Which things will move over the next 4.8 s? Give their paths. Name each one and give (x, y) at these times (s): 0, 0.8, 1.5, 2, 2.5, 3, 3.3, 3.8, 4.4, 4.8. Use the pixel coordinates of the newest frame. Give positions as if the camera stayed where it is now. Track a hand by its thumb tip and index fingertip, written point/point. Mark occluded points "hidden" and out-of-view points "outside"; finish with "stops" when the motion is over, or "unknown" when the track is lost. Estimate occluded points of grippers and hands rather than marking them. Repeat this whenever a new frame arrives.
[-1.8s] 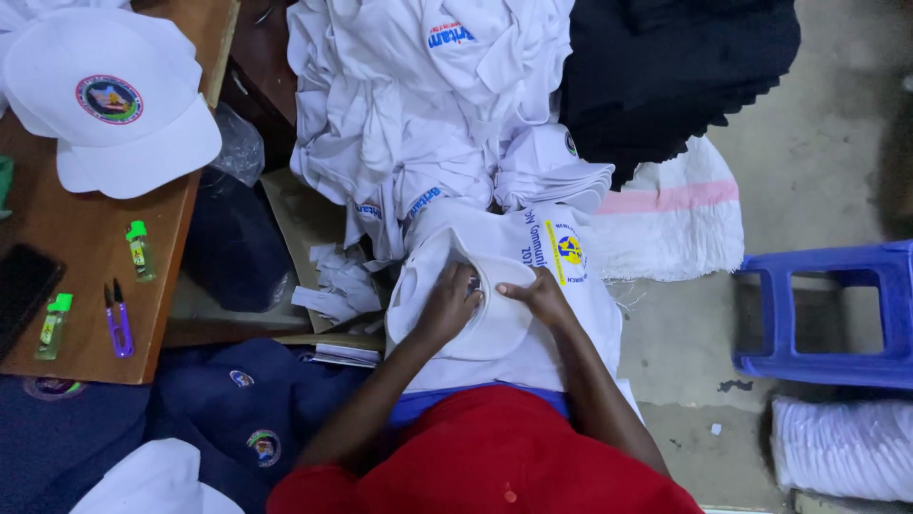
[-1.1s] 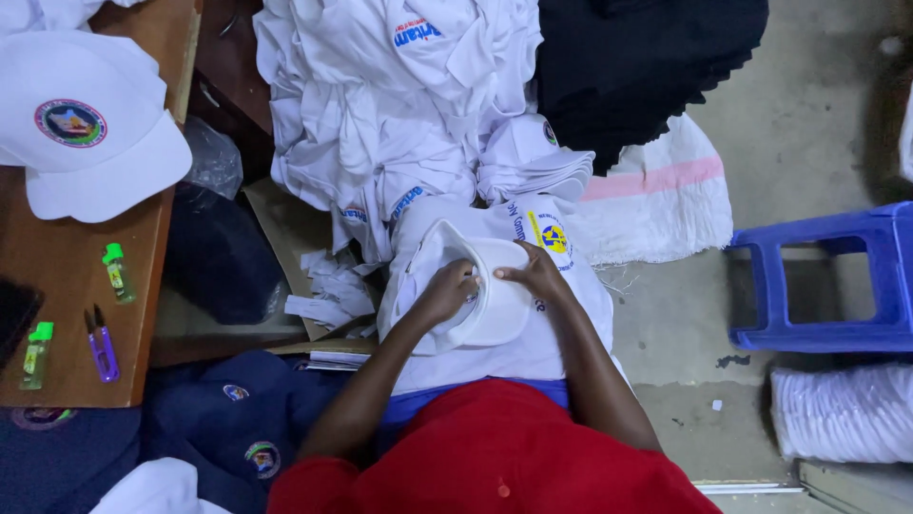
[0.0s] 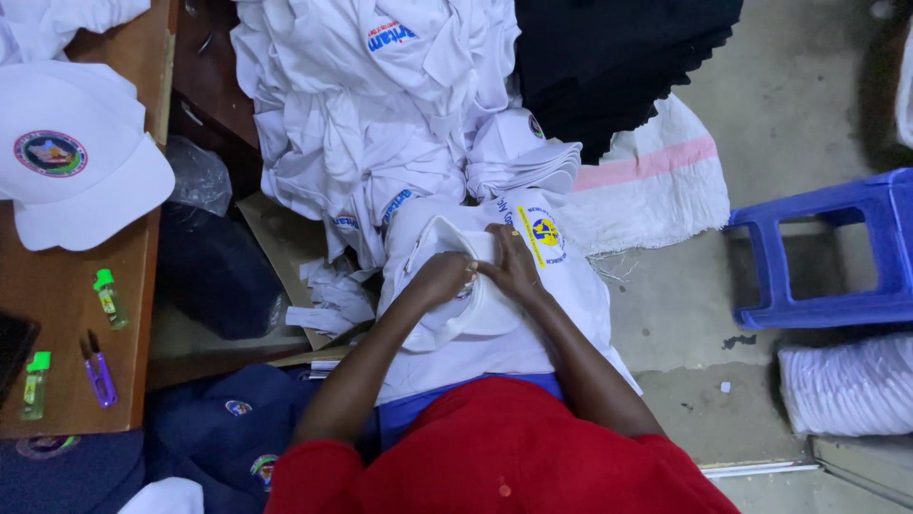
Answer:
white cap with round logo: (454, 278) (454, 289) (437, 267) (426, 263) (425, 285) (425, 278) (426, 259) outside hidden hidden
scrap of white backing paper: hidden (465, 294) (442, 297) (416, 280) (302, 285) (296, 280) hidden hidden hidden hidden
left hand: (472, 276)/(473, 274) (467, 276)/(464, 288) (447, 284)/(446, 294) (414, 267)/(409, 294) (310, 285)/(313, 301) (326, 262)/(348, 266) (446, 316)/(436, 287) outside (509, 257)/(515, 257) (501, 244)/(506, 246)
right hand: (470, 265)/(485, 233) (469, 258)/(486, 234) (460, 295)/(469, 283) (452, 273)/(460, 271) (464, 273)/(487, 250) (467, 265)/(491, 249) (470, 257)/(484, 251) (501, 245)/(499, 246) (577, 200)/(595, 152) (552, 169)/(546, 155)

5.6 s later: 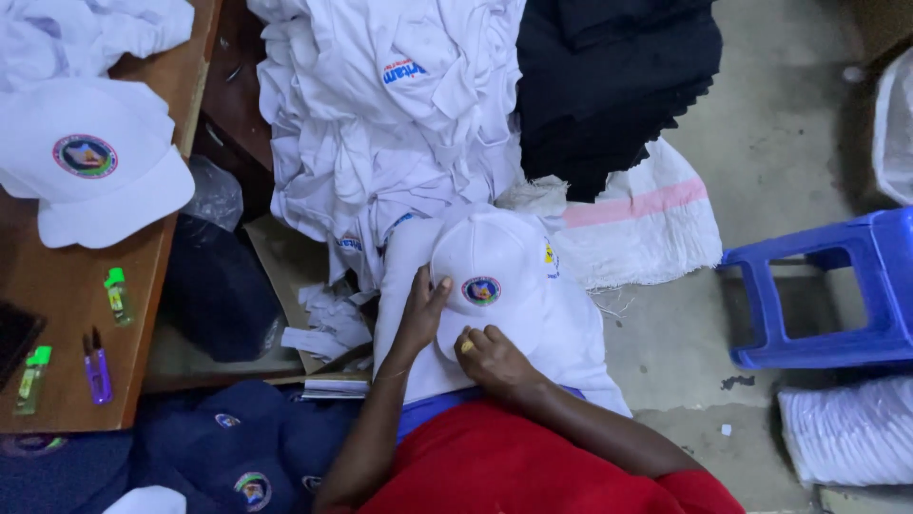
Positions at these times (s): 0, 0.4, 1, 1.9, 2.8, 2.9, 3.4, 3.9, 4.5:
white cap with round logo: (485, 283) (491, 267) (486, 276) (500, 246) (468, 289) stops
stack of white caps: (486, 271) (488, 256) (480, 266) (482, 217) stops
purple thread snips: (97, 368) (97, 368) (77, 364) (468, 313) (419, 306) (433, 317) stops
left hand: (448, 276)/(440, 262) (450, 293)/(440, 277) (70, 370)/(47, 365) (494, 331)/(486, 282) (432, 312)/(420, 275) (430, 324)/(433, 292) (440, 326)/(447, 306) (434, 332)/(444, 311) (430, 326)/(443, 317)
right hand: (464, 343)/(461, 341) (491, 365)/(481, 320) (498, 357)/(484, 330) (507, 306)/(525, 287) (519, 305)/(490, 286) (517, 304)/(493, 285) (510, 310)/(496, 282) (516, 300)/(495, 276) (515, 299)/(493, 276)

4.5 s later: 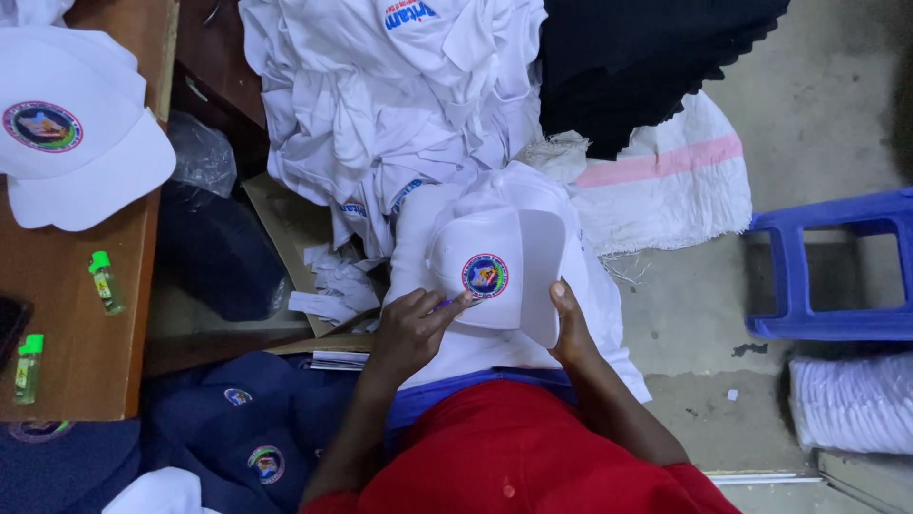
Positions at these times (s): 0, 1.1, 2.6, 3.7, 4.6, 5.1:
white cap with round logo: (495, 273) (486, 283) (490, 293) stops
left hand: (453, 311)/(468, 302) (452, 304)/(462, 277) (458, 322)/(467, 303) stops
right hand: (550, 286)/(522, 253) (541, 297)/(513, 259) (545, 309)/(510, 271) (549, 305)/(526, 273) (542, 304)/(515, 268) (539, 309)/(521, 269)

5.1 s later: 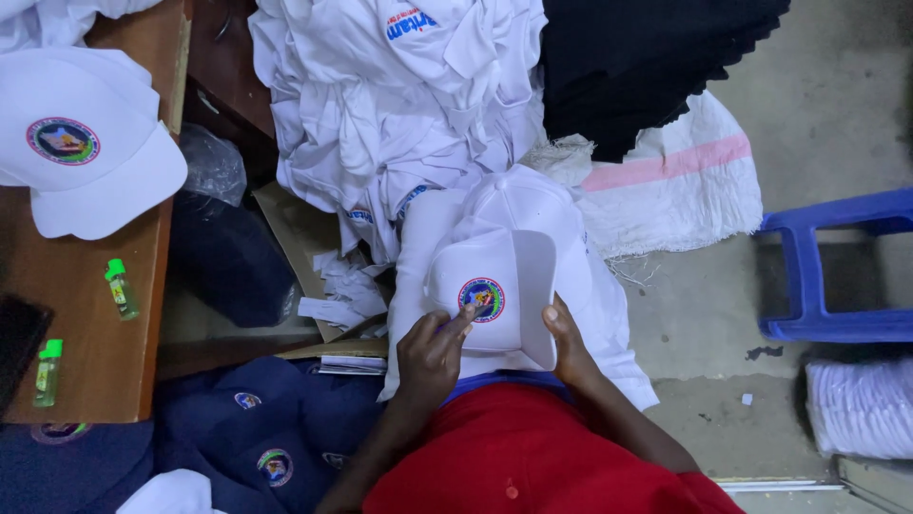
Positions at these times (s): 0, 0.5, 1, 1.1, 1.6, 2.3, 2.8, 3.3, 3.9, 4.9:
right hand: (539, 309)/(522, 271) (539, 335)/(521, 272) (541, 339)/(521, 273) (541, 341)/(523, 273) (542, 349)/(521, 278) (546, 344)/(525, 278) (538, 353)/(524, 284) (538, 349)/(520, 282) (522, 361)/(524, 282) (530, 347)/(524, 283)

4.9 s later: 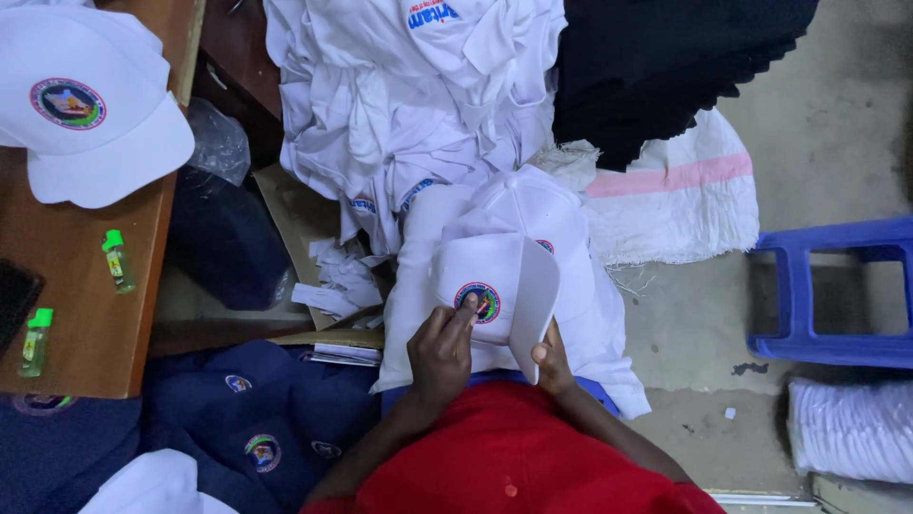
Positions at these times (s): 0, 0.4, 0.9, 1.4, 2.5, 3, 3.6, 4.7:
right hand: (532, 350)/(529, 287) (532, 357)/(536, 293) (539, 354)/(540, 295) (528, 362)/(541, 289) (519, 365)/(537, 291) (533, 359)/(543, 297) (528, 358)/(538, 289) (527, 351)/(538, 285)

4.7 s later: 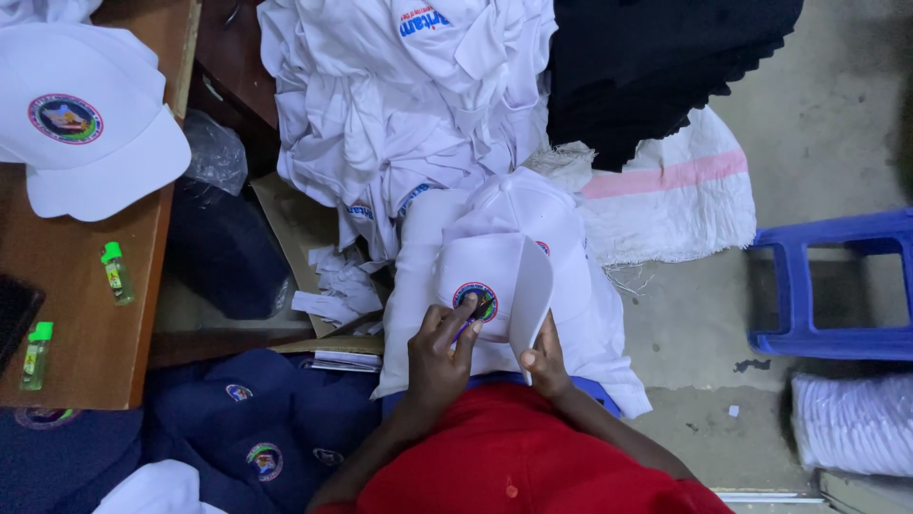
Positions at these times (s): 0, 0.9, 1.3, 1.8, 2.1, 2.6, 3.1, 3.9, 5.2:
left hand: (476, 322)/(477, 298) (473, 319)/(474, 296) (475, 324)/(478, 301) (475, 333)/(484, 313) (472, 333)/(482, 312) (472, 330)/(482, 309) (469, 324)/(478, 304) (462, 329)/(466, 301) (456, 321)/(467, 304)
right hand: (523, 353)/(534, 286) (533, 345)/(532, 286) (533, 346)/(527, 285) (545, 330)/(529, 280) (545, 324)/(533, 277) (543, 315)/(528, 270) (539, 343)/(520, 283) (556, 330)/(523, 281) (556, 324)/(525, 278)

